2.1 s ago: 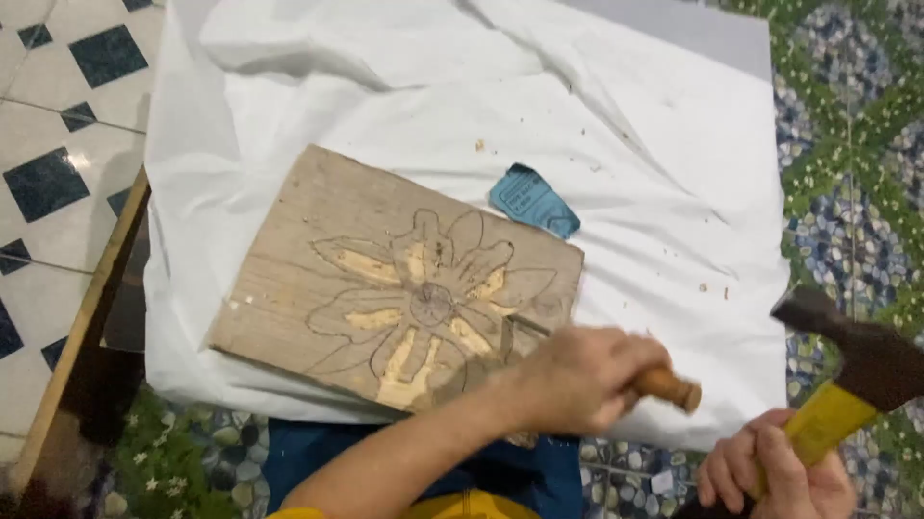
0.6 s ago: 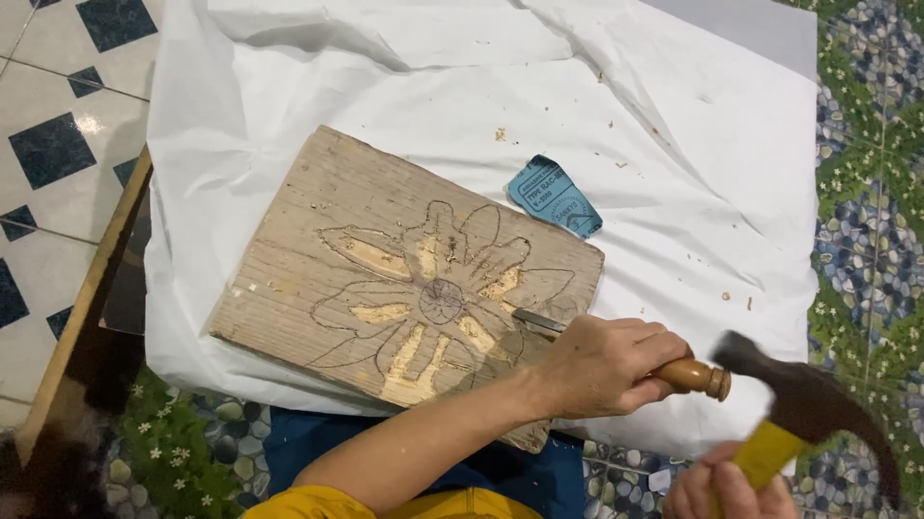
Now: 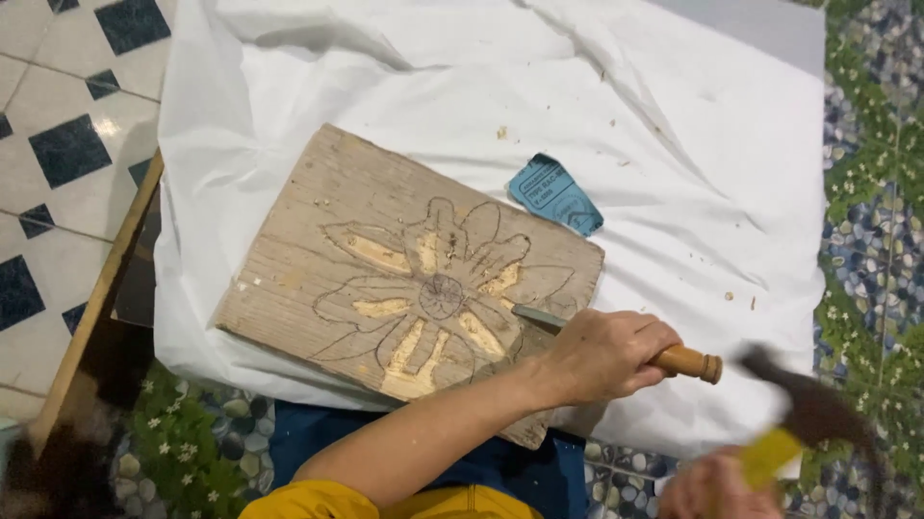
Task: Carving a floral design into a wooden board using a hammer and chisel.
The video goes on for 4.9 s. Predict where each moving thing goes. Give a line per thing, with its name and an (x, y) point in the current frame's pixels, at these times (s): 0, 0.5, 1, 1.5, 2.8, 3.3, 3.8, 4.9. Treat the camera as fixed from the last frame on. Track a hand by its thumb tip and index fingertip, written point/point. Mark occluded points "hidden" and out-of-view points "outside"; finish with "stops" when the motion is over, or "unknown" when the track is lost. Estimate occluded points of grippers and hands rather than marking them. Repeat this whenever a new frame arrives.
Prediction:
claw hammer with yellow and black handle: (772, 451) (780, 444) (776, 471) (744, 455) (705, 449) (693, 448) (708, 438) (680, 428)
wooden-handled chisel: (618, 340) (611, 338) (608, 340) (603, 334) (591, 332) (582, 328) (529, 236) (446, 268)
left hand: (661, 365)/(671, 347) (650, 365)/(659, 351) (647, 369)/(650, 357) (639, 358)/(641, 351) (619, 340)/(617, 343) (623, 336)/(619, 342) (603, 245)/(585, 249) (497, 281)/(483, 272)
right hand: (716, 455)/(720, 447) (734, 442)/(731, 438) (729, 472)/(728, 509) (700, 463)/(700, 459) (672, 463)/(665, 454) (660, 464)/(653, 456) (679, 450)/(672, 433) (653, 440)/(648, 425)

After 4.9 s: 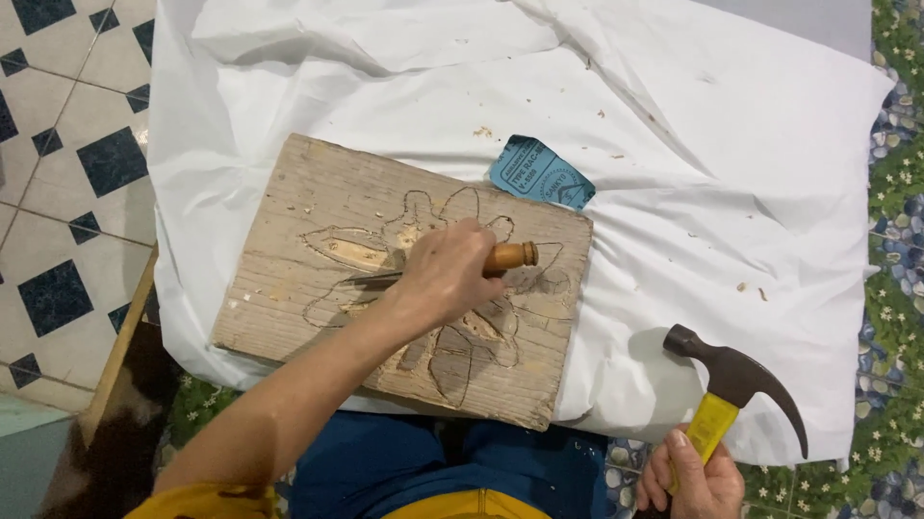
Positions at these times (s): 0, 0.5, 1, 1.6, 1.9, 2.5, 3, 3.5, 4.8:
claw hammer with yellow and black handle: (710, 424) (720, 408) (732, 399) (732, 394) (733, 397) (730, 393) (812, 312) (832, 320) (802, 343)
wooden-handled chisel: (445, 268) (490, 229) (537, 201) (523, 210) (520, 207) (517, 208) (563, 233) (548, 213) (512, 181)
left hand: (497, 278)/(482, 270) (547, 232)/(546, 221) (592, 213)/(594, 191) (563, 225)/(565, 205) (560, 222)/(565, 192) (560, 222)/(557, 196) (611, 250)/(610, 222) (588, 223)/(588, 199) (548, 187)/(555, 173)
right hand: (680, 437)/(675, 421) (686, 426)/(676, 419) (699, 412)/(690, 404) (696, 409)/(686, 400) (699, 408)/(687, 401) (695, 408)/(685, 402) (749, 343)/(734, 355) (763, 336)/(751, 352) (743, 361)/(733, 361)

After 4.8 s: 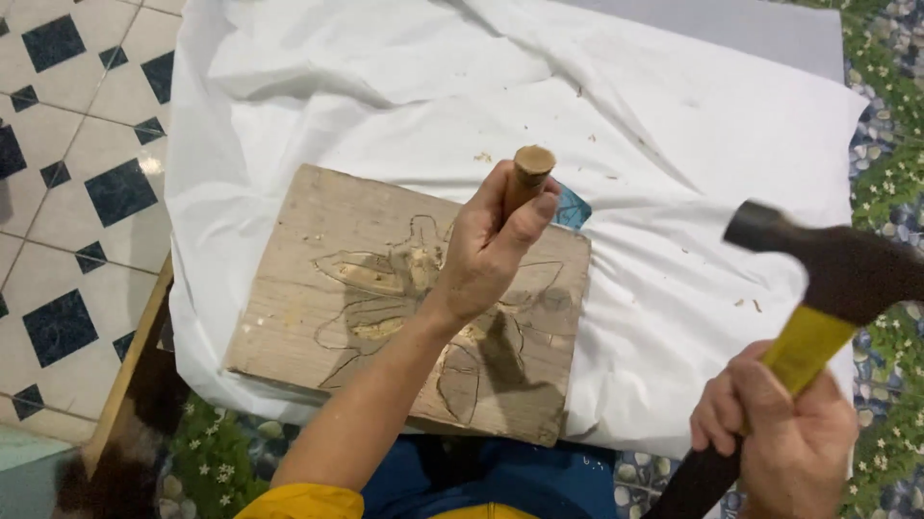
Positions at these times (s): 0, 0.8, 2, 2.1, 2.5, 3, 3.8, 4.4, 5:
claw hammer with yellow and black handle: (806, 346) (644, 326) (593, 447) (646, 412) (749, 409) (767, 417) (762, 443) (780, 442) (753, 438)
wooden-handled chisel: (517, 202) (464, 279) (440, 351) (441, 336) (617, 358) (605, 337) (596, 322) (601, 331) (603, 333)
left hand: (551, 206)/(557, 192) (507, 281)/(500, 287) (470, 372)/(469, 359) (482, 358)/(469, 342) (660, 377)/(662, 360) (651, 351)/(654, 327) (649, 340)/(645, 330) (636, 353)/(643, 340) (656, 361)/(654, 342)
right hand: (749, 366)/(740, 366) (603, 370)/(592, 353) (575, 491)/(570, 488) (618, 441)/(605, 427) (709, 424)/(701, 414) (734, 430)/(723, 424) (716, 460)/(712, 452) (728, 450)/(724, 446) (706, 451)/(702, 438)

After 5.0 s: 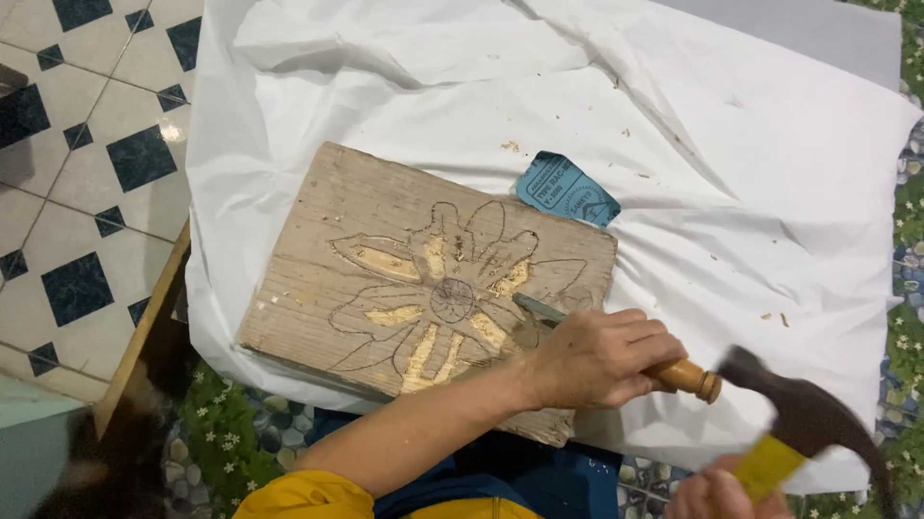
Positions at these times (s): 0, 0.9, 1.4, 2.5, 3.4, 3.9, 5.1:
claw hammer with yellow and black handle: (768, 464) (778, 472) (768, 459) (752, 463) (737, 454) (784, 470) (753, 460)
wooden-handled chisel: (619, 345) (612, 335) (603, 324) (613, 337) (597, 326) (619, 348) (609, 333)
left hand: (674, 379)/(673, 359) (655, 365)/(665, 343) (647, 343)/(666, 336) (660, 370)/(674, 354) (646, 358)/(672, 333) (660, 380)/(697, 355) (670, 378)/(683, 342)
right hand: (717, 472)/(713, 458) (737, 467)/(726, 457) (722, 467)/(721, 457) (703, 470)/(701, 460) (698, 460)/(693, 457) (738, 477)/(733, 464) (704, 470)/(702, 457)

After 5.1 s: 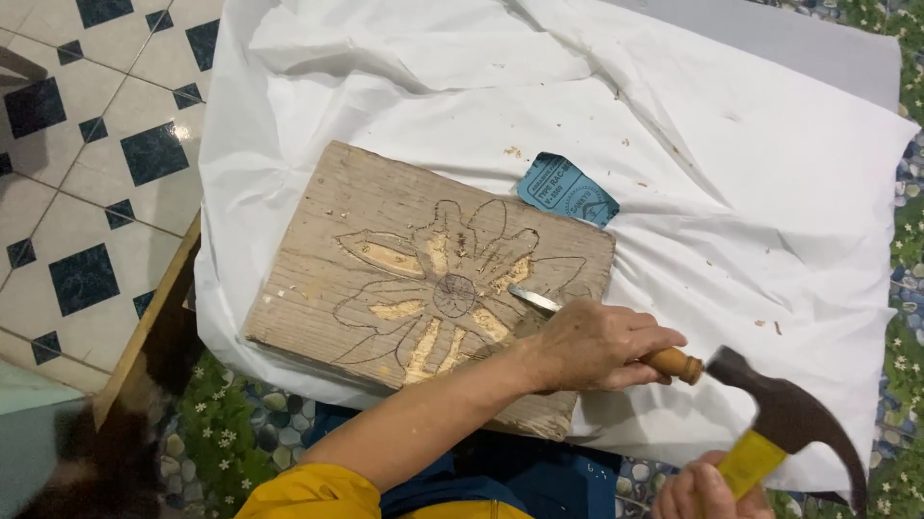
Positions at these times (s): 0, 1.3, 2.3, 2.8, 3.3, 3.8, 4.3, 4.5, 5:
claw hammer with yellow and black handle: (751, 461) (749, 454) (709, 433) (717, 436) (681, 396) (664, 378) (665, 390) (663, 395) (657, 349)
wooden-handled chisel: (606, 332) (600, 325) (587, 317) (448, 252) (472, 260) (309, 203) (317, 218) (326, 222) (309, 227)
wooden board with flower carving: (433, 288) (433, 288) (433, 288) (433, 288) (433, 288) (441, 305) (453, 296) (454, 308) (451, 275)
left hand: (666, 374)/(678, 340) (646, 361)/(662, 339) (630, 349)/(651, 334) (498, 269)/(507, 268) (503, 278)/(503, 266) (351, 192)/(334, 198) (349, 212)/(335, 210) (361, 219)/(346, 217) (353, 219)/(335, 197)
right hand: (702, 472)/(700, 459) (707, 465)/(703, 457) (677, 444)/(672, 435) (684, 446)/(679, 437) (650, 408)/(644, 399) (646, 377)/(635, 351) (648, 376)/(639, 363) (638, 381)/(631, 364) (638, 321)/(632, 306)

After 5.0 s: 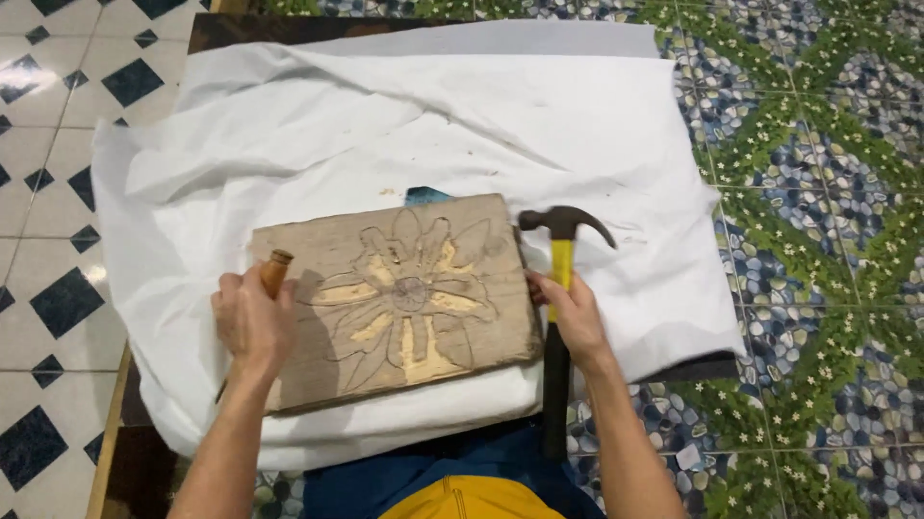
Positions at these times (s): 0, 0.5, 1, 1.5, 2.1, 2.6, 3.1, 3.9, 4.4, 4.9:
claw hammer with yellow and black handle: (560, 296) (579, 329) (582, 329) (620, 232) (578, 141) (593, 277) (580, 331) (593, 340) (593, 339) (648, 324)
wooden-handled chisel: (254, 310) (276, 338) (260, 339) (225, 246) (222, 222) (308, 269) (430, 336) (411, 321) (463, 265) (592, 261)
wooden board with flower carving: (394, 303) (416, 325) (410, 329) (404, 323) (404, 323) (404, 323) (407, 318) (414, 322) (410, 323) (402, 310)
white cloth sheet: (411, 231) (411, 231) (411, 231) (416, 263) (409, 250) (418, 260) stops
left hand: (292, 289)/(269, 277) (317, 307)/(287, 286) (297, 308)/(268, 287) (268, 222)/(251, 199) (248, 199)/(241, 189) (363, 253)/(366, 236) (469, 321)/(464, 298) (451, 303)/(466, 285) (527, 268)/(502, 221) (629, 262)/(630, 239)
right hand: (540, 281)/(533, 274) (562, 318)/(557, 312) (560, 312)/(559, 305) (593, 228)/(614, 218) (568, 140)/(567, 129) (566, 271)/(572, 269) (550, 324)/(554, 320) (573, 335)/(570, 330) (576, 330)/(571, 325) (627, 321)/(622, 328)

